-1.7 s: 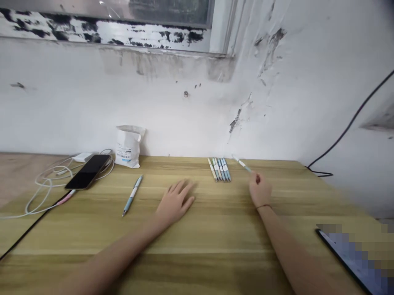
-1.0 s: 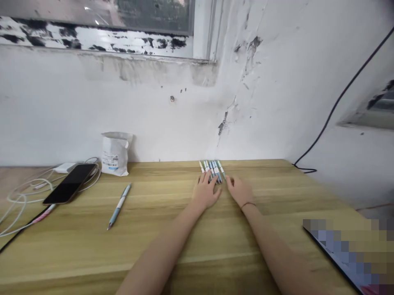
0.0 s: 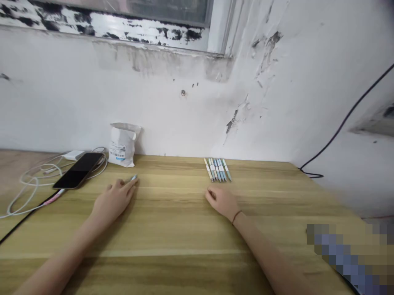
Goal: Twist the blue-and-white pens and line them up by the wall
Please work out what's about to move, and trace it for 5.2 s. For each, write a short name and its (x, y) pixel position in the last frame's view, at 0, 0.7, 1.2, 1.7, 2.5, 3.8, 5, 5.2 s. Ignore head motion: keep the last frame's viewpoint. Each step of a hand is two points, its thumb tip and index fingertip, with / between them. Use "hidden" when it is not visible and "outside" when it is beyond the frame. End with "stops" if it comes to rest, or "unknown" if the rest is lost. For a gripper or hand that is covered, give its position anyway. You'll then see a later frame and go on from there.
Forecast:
blue-and-white pen: (127, 185) (178, 186) (187, 188) (186, 195) (190, 193) (188, 196) (172, 199) (172, 199)
left hand: (132, 188)/(136, 179) (180, 184)/(179, 175) (180, 191)/(188, 184) (184, 196)/(185, 198) (179, 200)/(192, 190) (186, 200)/(193, 193) stops
right hand: (207, 191)/(211, 199) (187, 206)/(189, 213) (200, 196)/(198, 198) (206, 194)/(200, 195) (200, 194)/(198, 191) (198, 197)/(195, 195) (201, 193)/(199, 194) (203, 193)/(198, 194)

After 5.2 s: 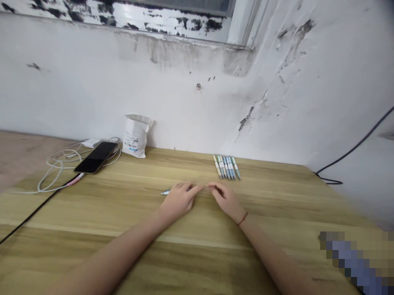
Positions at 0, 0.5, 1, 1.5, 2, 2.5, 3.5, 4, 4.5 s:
blue-and-white pen: (182, 191) (184, 191) (185, 190) (185, 189) (190, 188) (196, 187) stops

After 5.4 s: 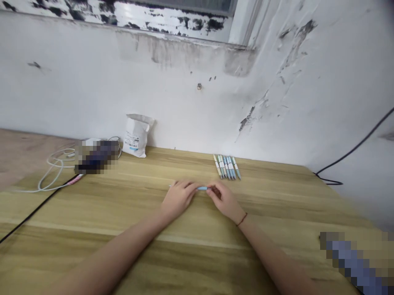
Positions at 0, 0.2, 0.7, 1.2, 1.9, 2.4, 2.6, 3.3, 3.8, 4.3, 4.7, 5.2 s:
blue-and-white pen: (197, 188) (198, 189) (203, 182) (204, 181) (204, 180) (201, 178) (233, 161) (240, 168) stops
left hand: (197, 191)/(202, 186) (198, 191)/(203, 187) (191, 184)/(195, 181) (191, 183)/(192, 181) (189, 176)/(191, 177) (188, 176)/(187, 169) (187, 174)/(188, 168) (198, 192)/(204, 185) (196, 192)/(200, 193) (192, 192)/(189, 197) (188, 199)/(185, 202) (185, 198)/(181, 201)
right hand: (208, 190)/(207, 190) (210, 188)/(208, 195) (222, 181)/(219, 187) (224, 180)/(220, 186) (222, 180)/(218, 184) (221, 180)/(218, 185) (249, 172)/(245, 173) (245, 179)/(244, 180) (245, 177)/(245, 181) (238, 183)/(237, 191) (239, 193)/(238, 197) (241, 202)/(241, 205)

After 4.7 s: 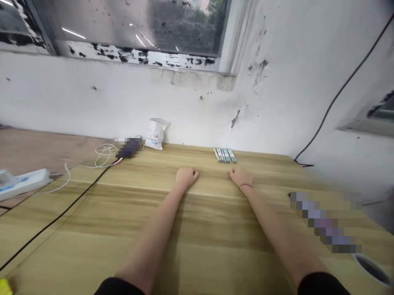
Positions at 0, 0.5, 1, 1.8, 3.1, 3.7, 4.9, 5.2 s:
blue-and-white pen: (232, 156) (232, 156) (232, 156) (232, 156) hidden hidden (205, 176) (208, 179)
bunch of blue-and-white pens: (224, 155) (224, 155) (224, 155) (224, 155) (215, 152) (203, 164) (196, 169) (195, 171)
left hand: (196, 172)/(194, 177) (194, 172)/(191, 176) (197, 171)/(195, 174) (210, 171)/(207, 174) (204, 162)/(202, 167) (203, 154)/(203, 164) (194, 158)/(193, 151) (199, 160)/(200, 157)
right hand: (233, 170)/(233, 175) (234, 175)/(235, 179) (220, 173)/(221, 177) (211, 169)/(213, 174) (213, 155)/(216, 152) unknown

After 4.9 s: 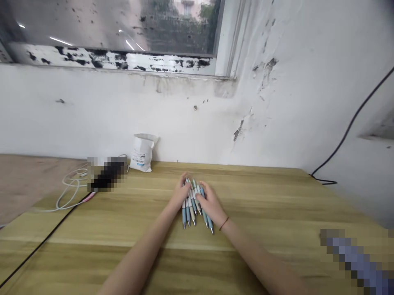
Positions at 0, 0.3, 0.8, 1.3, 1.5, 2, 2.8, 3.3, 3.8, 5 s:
blue-and-white pen: (206, 213) (210, 219) (212, 221) (217, 217) (214, 216) (214, 217) (214, 219) (204, 205) (202, 203) (201, 201)
bunch of blue-and-white pens: (193, 202) (192, 207) (192, 211) (194, 207) (190, 206) (187, 204) (154, 196) (150, 199) stops
left hand: (190, 184)/(189, 173) (197, 187)/(198, 181) (200, 194)/(203, 185) (208, 210)/(211, 198) (200, 213)/(204, 202) (197, 215)/(201, 200) (161, 203)/(168, 193) (198, 205)/(199, 202) (193, 202)/(194, 203) (191, 201)/(192, 203)
right hand: (197, 194)/(199, 182) (199, 190)/(198, 182) (204, 192)/(199, 188) (216, 207)/(213, 207) (213, 210)/(211, 211) (212, 210)/(211, 211) (213, 214)/(208, 214) (211, 208)/(207, 207) (218, 204)/(214, 208) (215, 202)/(214, 198)

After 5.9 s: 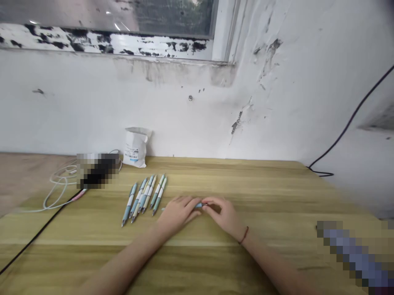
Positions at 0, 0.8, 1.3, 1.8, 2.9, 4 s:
blue-and-white pen: (193, 206) (180, 208) (179, 209) (183, 208) (192, 180) (197, 180)
left hand: (197, 209)/(201, 201) (197, 211)/(202, 206) (194, 209)/(200, 203) (197, 208)/(198, 203) (202, 181)/(204, 179) (203, 182)/(207, 179)
right hand: (205, 206)/(202, 203) (205, 205)/(201, 205) (211, 200)/(205, 201) (205, 205)/(202, 206) (214, 178)/(213, 177) (213, 181)/(212, 180)

